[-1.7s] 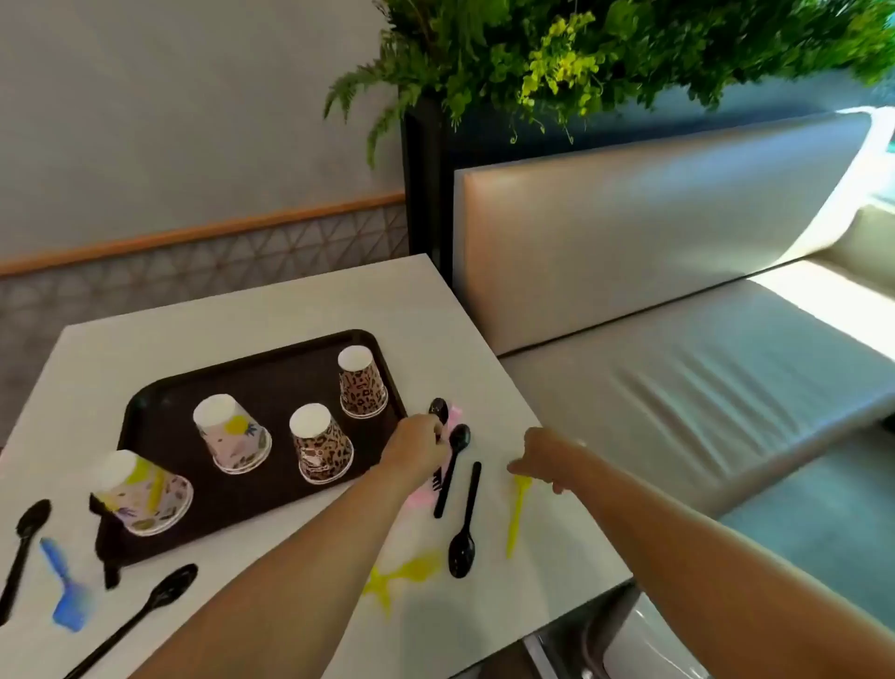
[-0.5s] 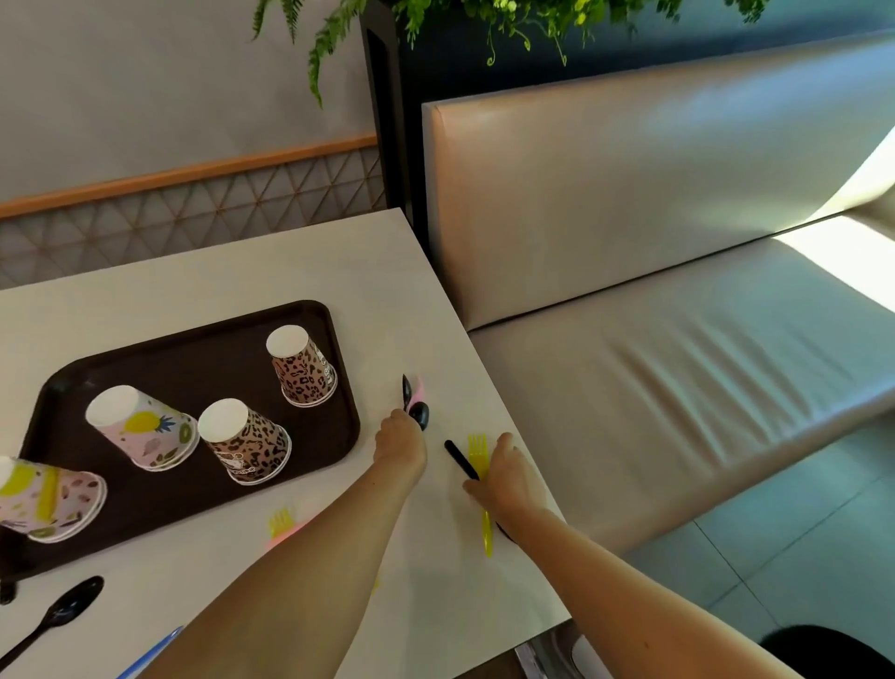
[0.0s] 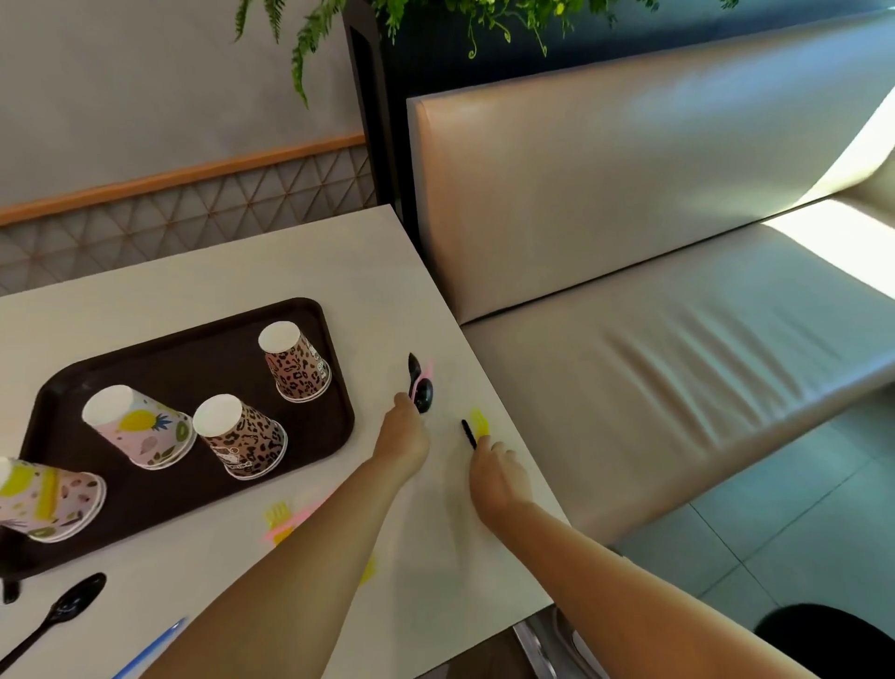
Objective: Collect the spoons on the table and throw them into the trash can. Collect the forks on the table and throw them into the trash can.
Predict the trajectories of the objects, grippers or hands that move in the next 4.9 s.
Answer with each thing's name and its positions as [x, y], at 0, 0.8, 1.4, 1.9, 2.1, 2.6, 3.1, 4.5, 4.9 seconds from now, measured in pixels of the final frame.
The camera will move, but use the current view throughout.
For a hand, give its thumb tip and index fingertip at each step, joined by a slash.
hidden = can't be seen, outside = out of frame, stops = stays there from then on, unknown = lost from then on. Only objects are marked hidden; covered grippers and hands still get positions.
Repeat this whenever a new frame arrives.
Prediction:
bunch of black spoons and pink utensil: [420, 389] [635, 564] outside [602, 653] hidden hidden hidden hidden hidden
black plastic spoon: [471, 438] outside outside [635, 677] hidden hidden hidden hidden hidden
yellow plastic fork: [481, 427] [718, 669] outside [659, 678] hidden hidden hidden hidden hidden
blue plastic fork: [151, 648] [151, 648] [151, 648] [151, 648] [151, 648] [151, 648] [151, 648] outside [118, 665]
bunch of yellow and pink forks: [291, 524] [291, 524] [291, 524] [291, 524] [291, 524] [291, 524] [291, 524] [348, 520] [334, 490]
white trash can swing lid: [618, 635] [618, 635] [618, 635] [656, 611] [654, 607] [635, 628] stops
left hand: [412, 419]/[409, 409] [614, 594]/[628, 612] outside [594, 643]/[612, 653] [617, 638]/[633, 649] [626, 624]/[642, 632] [695, 602]/[697, 590] [141, 630]/[149, 611] [157, 604]/[165, 598]
right hand: [493, 459]/[487, 445] [687, 647]/[663, 658] outside [639, 666]/[633, 660] [640, 651]/[631, 652] [652, 641]/[644, 643] [687, 597]/[682, 608] [292, 533]/[310, 495] [282, 516]/[282, 505]

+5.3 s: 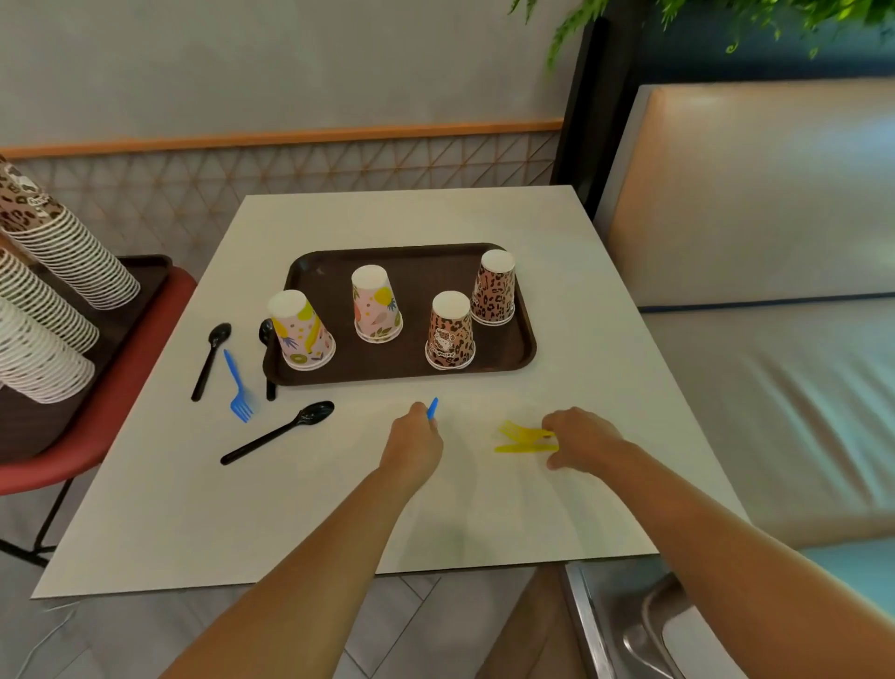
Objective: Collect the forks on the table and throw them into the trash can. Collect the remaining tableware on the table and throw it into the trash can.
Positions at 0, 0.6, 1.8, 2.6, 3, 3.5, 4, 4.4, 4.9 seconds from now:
blue plastic fork: [431, 412] [451, 417] outside [728, 627] hidden hidden hidden hidden hidden
bunch of yellow and pink forks: [531, 440] [510, 446] outside outside hidden hidden hidden hidden hidden
white trash can swing lid: [739, 645] [739, 645] [739, 645] [762, 632] [768, 632] [754, 653] [754, 653] [754, 653] hidden
left hand: [430, 414]/[427, 420] [449, 422]/[454, 430] [766, 662]/[785, 659] [708, 620]/[707, 618] [721, 622]/[724, 624] [814, 619]/[835, 625] [759, 494]/[779, 522] [456, 429]/[471, 451] [243, 431]/[255, 433]
right hand: [551, 459]/[546, 432] [541, 458]/[533, 424] outside [727, 678]/[724, 662] [743, 665]/[726, 648] [797, 635]/[787, 634] [780, 514]/[768, 518] [483, 437]/[482, 441] [297, 436]/[294, 413]

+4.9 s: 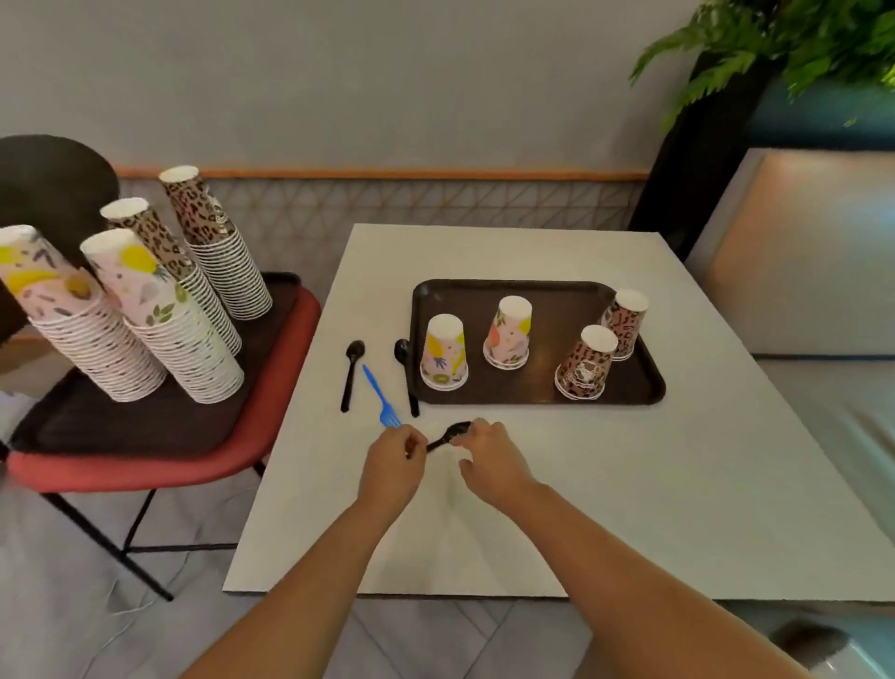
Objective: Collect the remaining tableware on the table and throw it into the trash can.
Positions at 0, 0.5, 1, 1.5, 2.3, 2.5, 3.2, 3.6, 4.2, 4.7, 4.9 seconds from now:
blue plastic fork: [380, 398] [380, 402] [402, 436] [352, 379] [333, 360] [340, 358] [337, 374] [342, 367] [472, 388] [819, 558] outside
black plastic spoon: [443, 438] [422, 459] [435, 458] [405, 388] [317, 383] [328, 366] [311, 398] [315, 400] [452, 428] [772, 601] outside
black plastic spoon: [351, 372] [351, 372] [351, 372] [351, 372] [351, 372] [351, 372] [336, 393] [335, 388] [474, 403] [823, 566] [831, 609]
black plastic spoon: [407, 374] [407, 374] [407, 374] [407, 374] [407, 374] [407, 374] [394, 382] [392, 393] [516, 438] [836, 591] outside
left hand: [416, 443]/[424, 446] [361, 405]/[377, 396] [394, 421]/[396, 415] [356, 390]/[364, 391] [329, 365]/[330, 371] [344, 365]/[332, 369] [331, 393]/[326, 390] [339, 376]/[341, 386] [482, 395]/[490, 410] [858, 580]/[852, 609] outside
right hand: [462, 452]/[450, 430] [438, 438]/[426, 434] [455, 440]/[444, 437] [404, 387]/[400, 387] [377, 421]/[391, 390] [383, 418]/[395, 388] [391, 415]/[389, 380] [394, 423]/[395, 411] [525, 464]/[520, 471] [879, 636]/[858, 635] outside

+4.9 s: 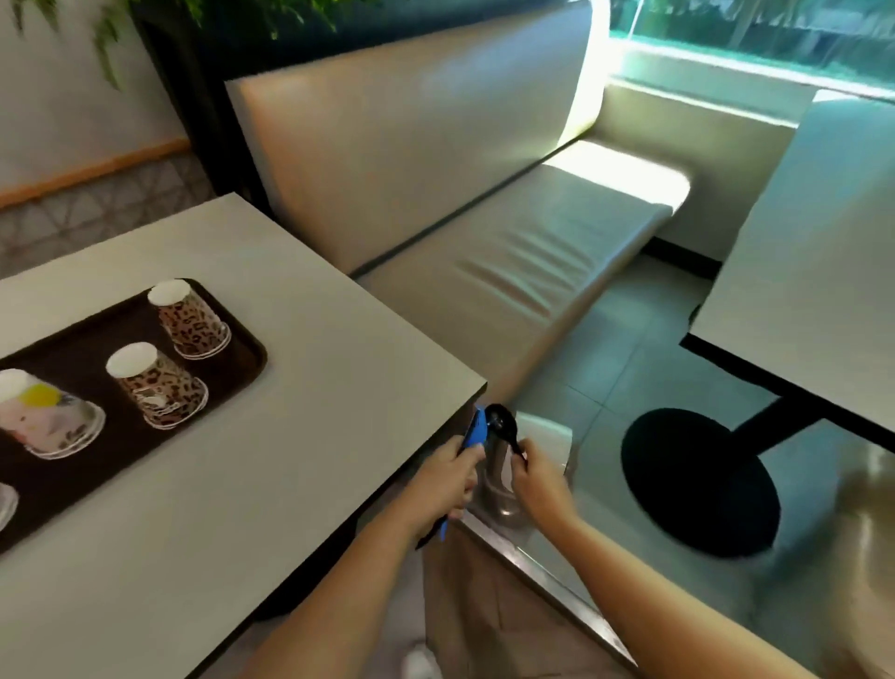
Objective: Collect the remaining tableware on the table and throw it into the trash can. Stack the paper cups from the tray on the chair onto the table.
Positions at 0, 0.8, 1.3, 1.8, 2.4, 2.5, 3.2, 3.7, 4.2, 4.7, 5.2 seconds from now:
blue plastic fork: [473, 438] [521, 469] [530, 465] hidden hidden hidden hidden hidden hidden hidden hidden
black plastic spoon: [447, 490] [515, 485] [527, 483] hidden hidden hidden hidden hidden hidden hidden hidden
black plastic spoon: [425, 451] [529, 469] hidden hidden hidden hidden hidden hidden hidden hidden hidden
black plastic spoon: [509, 435] [568, 482] [551, 468] hidden hidden hidden hidden hidden hidden hidden hidden
left hand: [481, 446]/[486, 457] [523, 476]/[532, 477] [529, 473]/[537, 467] [529, 452]/[533, 458] [550, 393]/[558, 391] [551, 366]/[558, 364] [295, 317]/[308, 315] outside outside outside outside
right hand: [514, 454]/[507, 458] [575, 493]/[569, 487] [551, 469]/[546, 463] [549, 461]/[547, 463] [552, 396]/[551, 398] [549, 371]/[553, 374] [330, 320]/[329, 328] outside outside outside unknown

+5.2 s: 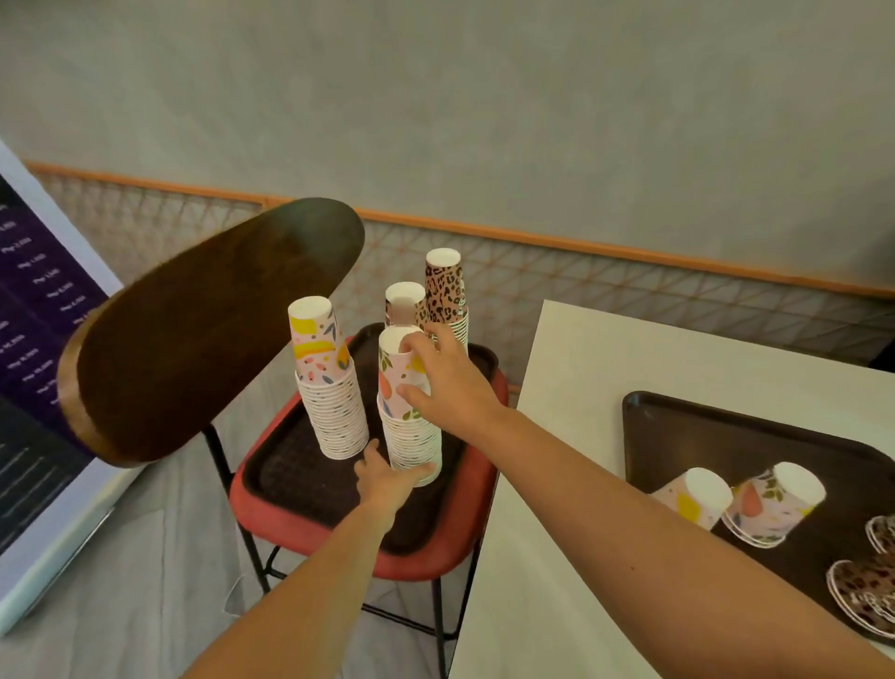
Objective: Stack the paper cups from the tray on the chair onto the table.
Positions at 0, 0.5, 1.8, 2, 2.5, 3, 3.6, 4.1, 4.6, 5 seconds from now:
stack of pink fruit-and-leaf print cups: [410, 406] [429, 404] [618, 347] [627, 342] [632, 321] stops
stack of leopard print cups: [406, 314] [406, 314] [406, 314] [406, 314] [406, 314] [406, 314] [423, 363] [458, 346] [557, 361] [598, 391]
left hand: [435, 465]/[376, 440] [455, 465]/[401, 432] [622, 416]/[583, 379] [630, 404]/[588, 369] [594, 398]/[568, 369] [480, 411]/[473, 400] [458, 413]/[391, 393] [470, 405]/[427, 374] [575, 431]/[536, 390] [609, 459]/[564, 419]
right hand: [400, 385]/[405, 346] [413, 381]/[451, 366] [614, 325]/[628, 284] [620, 321]/[634, 283] [621, 281]/[644, 257] [482, 283]/[483, 253] [413, 341]/[442, 321] [457, 319]/[489, 297] [550, 321]/[577, 297] [593, 349]/[619, 330]

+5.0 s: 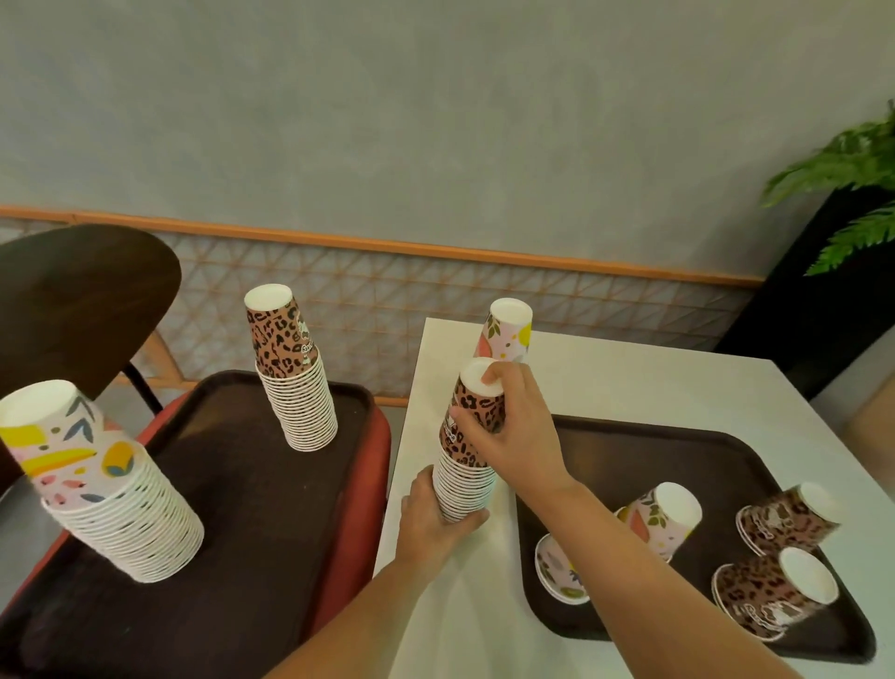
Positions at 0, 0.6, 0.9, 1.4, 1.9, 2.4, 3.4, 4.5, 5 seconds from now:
stack of pink banana print cups: [105, 486] [105, 486] [105, 486] [115, 483] [166, 473] [339, 486] [588, 629] stops
stack of leopard print cups: [291, 370] [291, 370] [291, 370] [291, 370] [291, 370] [291, 370] [291, 370] [291, 363] [312, 379]
left hand: [494, 515]/[445, 469] [345, 505]/[314, 487] [204, 558]/[180, 576] [195, 523]/[119, 512] [221, 535]/[160, 505] [389, 561]/[337, 503] outside/[414, 601] [328, 423]/[284, 394] [343, 444]/[304, 405]
right hand: [451, 406]/[480, 377] [300, 370]/[320, 353] [73, 457]/[79, 396] [16, 470]/[64, 429] [84, 459]/[136, 417] [278, 464]/[313, 385] [404, 577]/[421, 498] [255, 341]/[275, 315] [272, 344]/[307, 328]

